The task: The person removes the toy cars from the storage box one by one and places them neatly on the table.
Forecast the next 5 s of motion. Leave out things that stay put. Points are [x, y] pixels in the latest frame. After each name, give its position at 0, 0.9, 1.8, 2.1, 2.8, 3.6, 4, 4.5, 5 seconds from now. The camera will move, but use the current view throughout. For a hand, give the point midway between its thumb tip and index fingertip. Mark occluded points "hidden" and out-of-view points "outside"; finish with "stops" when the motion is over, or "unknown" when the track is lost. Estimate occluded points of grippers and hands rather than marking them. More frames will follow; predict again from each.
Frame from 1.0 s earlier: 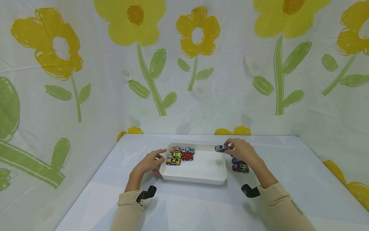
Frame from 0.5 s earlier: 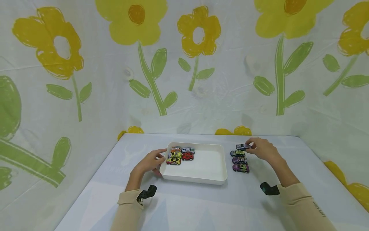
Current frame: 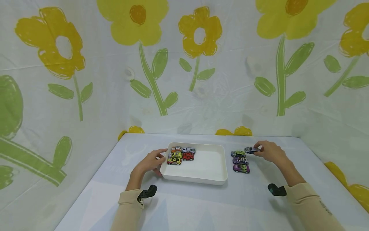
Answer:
right hand: [255, 153] [257, 158] [257, 158] [257, 158] [256, 156] [236, 149] [220, 147] [204, 149] [194, 154]

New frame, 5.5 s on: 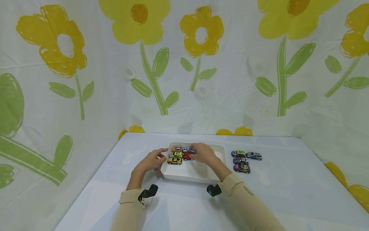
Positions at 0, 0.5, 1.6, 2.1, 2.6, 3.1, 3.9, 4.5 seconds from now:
red toy car: [188, 157] [187, 156] [188, 156] [191, 156] [197, 157] [200, 158] [206, 156] [220, 152]
right hand: [188, 154] [186, 156] [188, 157] [190, 157] [196, 158] [199, 160] [206, 158] [220, 154]

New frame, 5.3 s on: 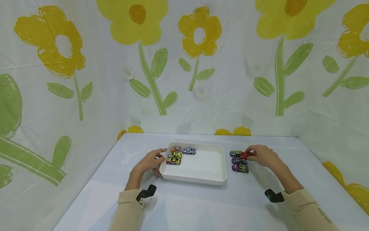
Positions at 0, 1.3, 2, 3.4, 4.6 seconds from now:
red toy car: [246, 155] [253, 160] stops
right hand: [246, 158] [255, 163] [255, 161] [206, 146] [187, 151]

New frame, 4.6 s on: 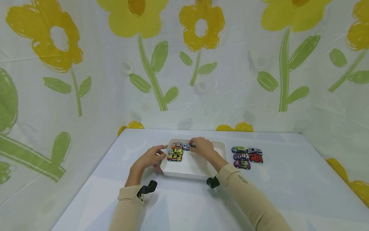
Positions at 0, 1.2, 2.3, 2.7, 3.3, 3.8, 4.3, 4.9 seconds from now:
white and pale blue toy car: [189, 147] [194, 149] [204, 150] [206, 152] [212, 148] [228, 149] [248, 153] [257, 162]
right hand: [189, 147] [195, 149] [206, 150] [207, 152] [214, 150] [231, 151] [251, 157] [261, 165]

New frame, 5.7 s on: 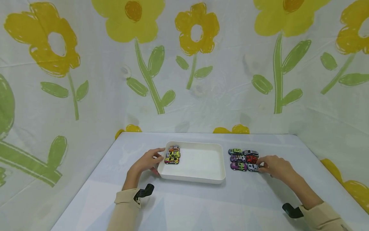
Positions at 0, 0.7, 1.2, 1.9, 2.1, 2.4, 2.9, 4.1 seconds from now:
right hand: [258, 170] [259, 170] [254, 162] [216, 151] [207, 152] [194, 154] [177, 157] [172, 161]

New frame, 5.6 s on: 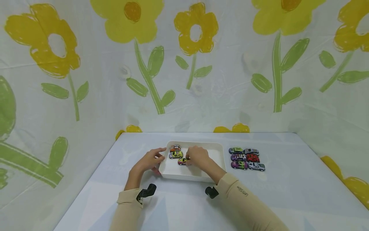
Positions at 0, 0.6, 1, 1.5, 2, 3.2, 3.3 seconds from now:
yellow and red toy car: [184, 162] [193, 161] [197, 162] [197, 162] [199, 161] [222, 146] [226, 146]
right hand: [185, 162] [194, 163] [198, 163] [198, 162] [200, 162] [224, 148] [228, 148]

